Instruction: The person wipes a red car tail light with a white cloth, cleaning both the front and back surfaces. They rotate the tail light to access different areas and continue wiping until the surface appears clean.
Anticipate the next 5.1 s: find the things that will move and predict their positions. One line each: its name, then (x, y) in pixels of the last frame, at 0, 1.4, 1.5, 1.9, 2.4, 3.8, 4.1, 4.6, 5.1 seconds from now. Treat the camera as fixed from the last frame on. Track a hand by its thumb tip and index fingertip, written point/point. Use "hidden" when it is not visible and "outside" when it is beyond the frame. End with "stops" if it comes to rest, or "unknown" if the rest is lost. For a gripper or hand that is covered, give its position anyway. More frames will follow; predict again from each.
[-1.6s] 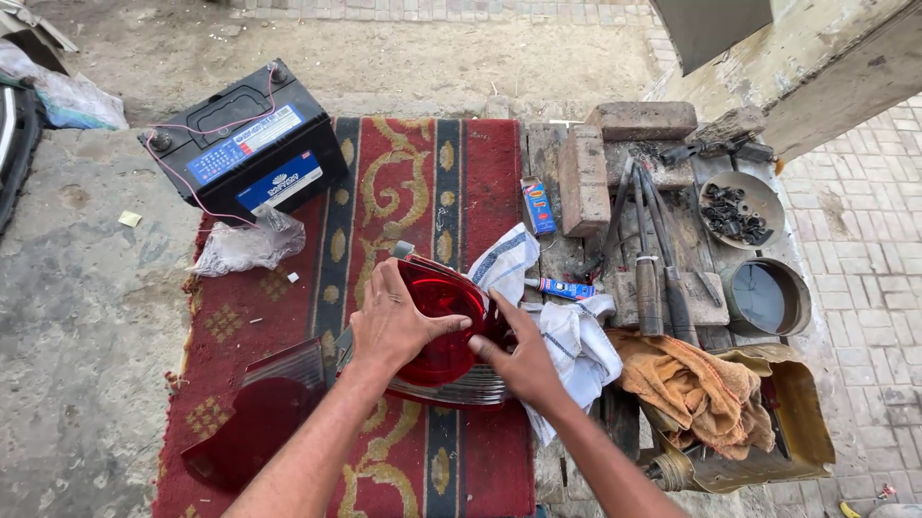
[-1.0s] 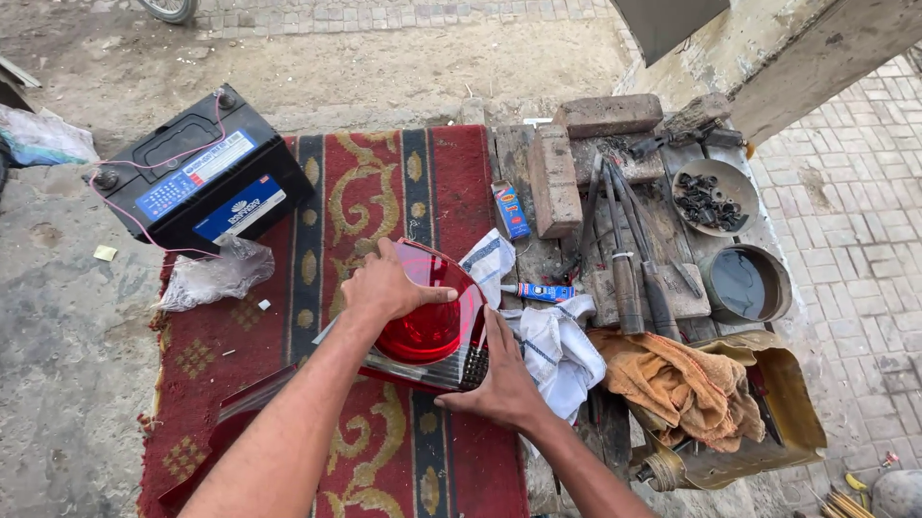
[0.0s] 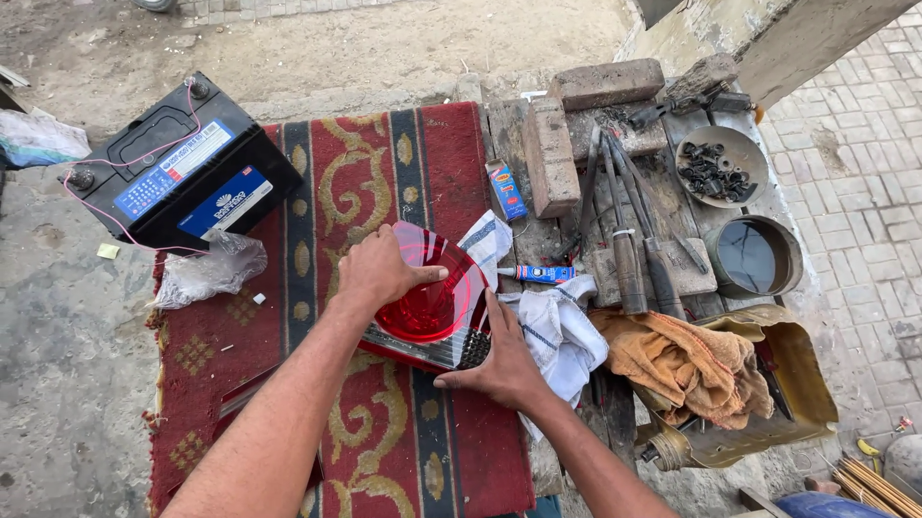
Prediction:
red car tail light: (422, 302) (418, 307) (410, 309) (384, 318) (395, 329) (398, 328) (395, 327) (397, 324) (388, 318)
left hand: (449, 272)/(386, 238) (411, 281)/(378, 239) (400, 281)/(367, 242) (355, 300)/(324, 260) (374, 314)/(332, 274) (381, 310)/(339, 270) (382, 309)/(341, 269) (388, 308)/(348, 266) (367, 310)/(331, 278)
right hand: (430, 385)/(490, 285) (449, 343)/(485, 280) (440, 349)/(480, 285) (435, 327)/(454, 279) (452, 342)/(466, 288) (455, 413)/(450, 289) (453, 412)/(447, 289) (453, 412)/(454, 288) (445, 399)/(449, 282)

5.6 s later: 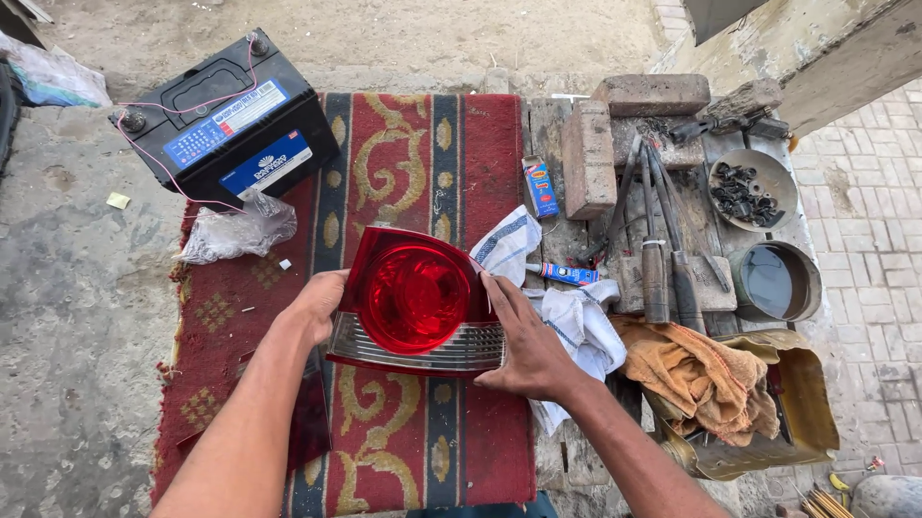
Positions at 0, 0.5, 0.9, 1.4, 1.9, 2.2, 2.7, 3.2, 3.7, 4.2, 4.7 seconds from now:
left hand: (365, 282)/(375, 277) (361, 293)/(371, 276) (362, 294)/(370, 277) (363, 292)/(370, 276) (363, 287)/(368, 279) (365, 286)/(370, 276) (368, 271)/(375, 275) (362, 238)/(373, 258) (413, 261)/(381, 272) (390, 246)/(355, 212) (406, 264)/(388, 218)

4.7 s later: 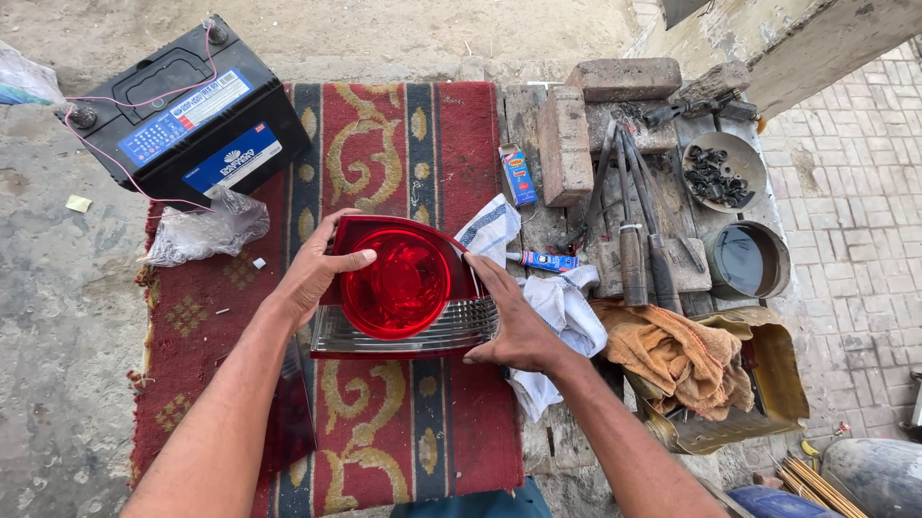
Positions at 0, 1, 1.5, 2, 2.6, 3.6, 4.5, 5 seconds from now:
red car tail light: (401, 288) (402, 294) (408, 303) (413, 310) stops
left hand: (381, 258)/(361, 211) (404, 271)/(362, 217) (411, 285)/(368, 225) (416, 293)/(373, 231) (412, 299)/(377, 231) stops
right hand: (464, 363)/(465, 252) (461, 375)/(466, 263) (478, 321)/(489, 273) (478, 327)/(487, 277) (480, 332)/(488, 290) (475, 336)/(491, 288) (465, 315)/(482, 278) (468, 317)/(483, 283)

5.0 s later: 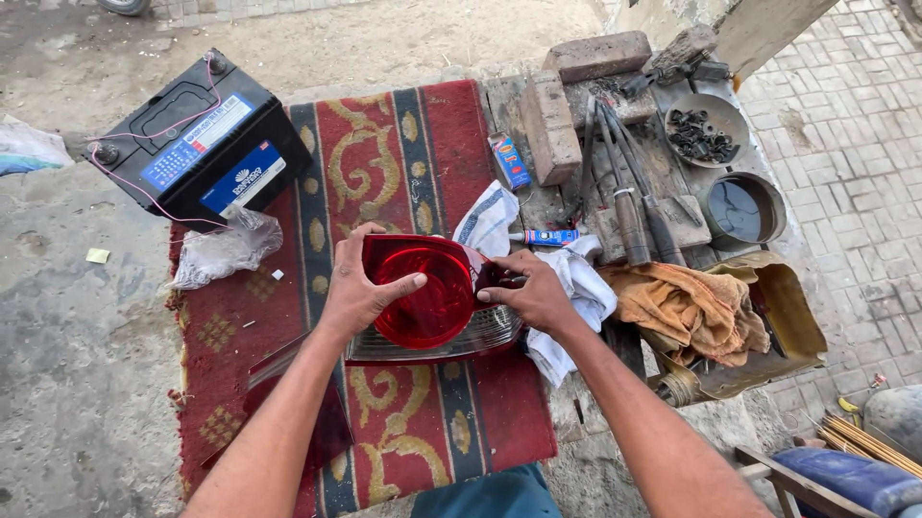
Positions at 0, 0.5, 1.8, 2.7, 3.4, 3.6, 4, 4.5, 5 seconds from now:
red car tail light: (428, 299) (426, 302) (444, 294) (441, 287) (435, 276) (440, 261) (439, 262) (442, 254) (437, 260)
left hand: (426, 280)/(385, 228) (429, 288)/(374, 212) (465, 282)/(459, 207) (442, 274)/(431, 195) (438, 254)/(418, 195) (446, 235)/(414, 179) (442, 219)/(405, 191) (432, 211)/(401, 194) (419, 225)/(392, 198)
right hand: (479, 294)/(490, 262) (478, 309)/(490, 276) (482, 327)/(502, 300) (469, 288)/(491, 274) (464, 263)/(478, 243) (471, 244)/(476, 220) (471, 231)/(475, 222) (469, 221)/(475, 220) (460, 231)/(473, 235)

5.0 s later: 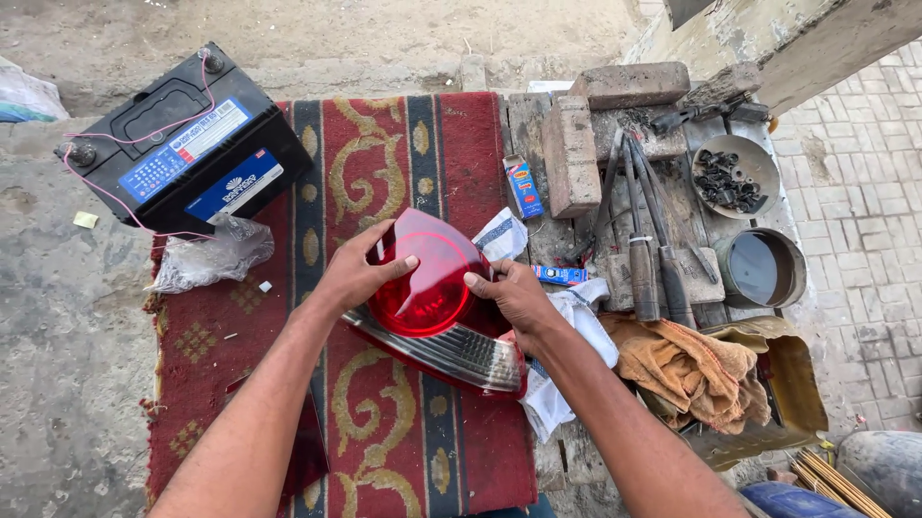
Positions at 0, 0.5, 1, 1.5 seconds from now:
red car tail light: (431, 299) (451, 283) (464, 301) (467, 301)
left hand: (415, 262)/(390, 223) (491, 265)/(412, 210) (475, 276)/(419, 231) (470, 265)/(415, 234)
right hand: (459, 275)/(473, 276) (465, 283)/(483, 275) (467, 335)/(480, 324) (468, 348)/(483, 339)

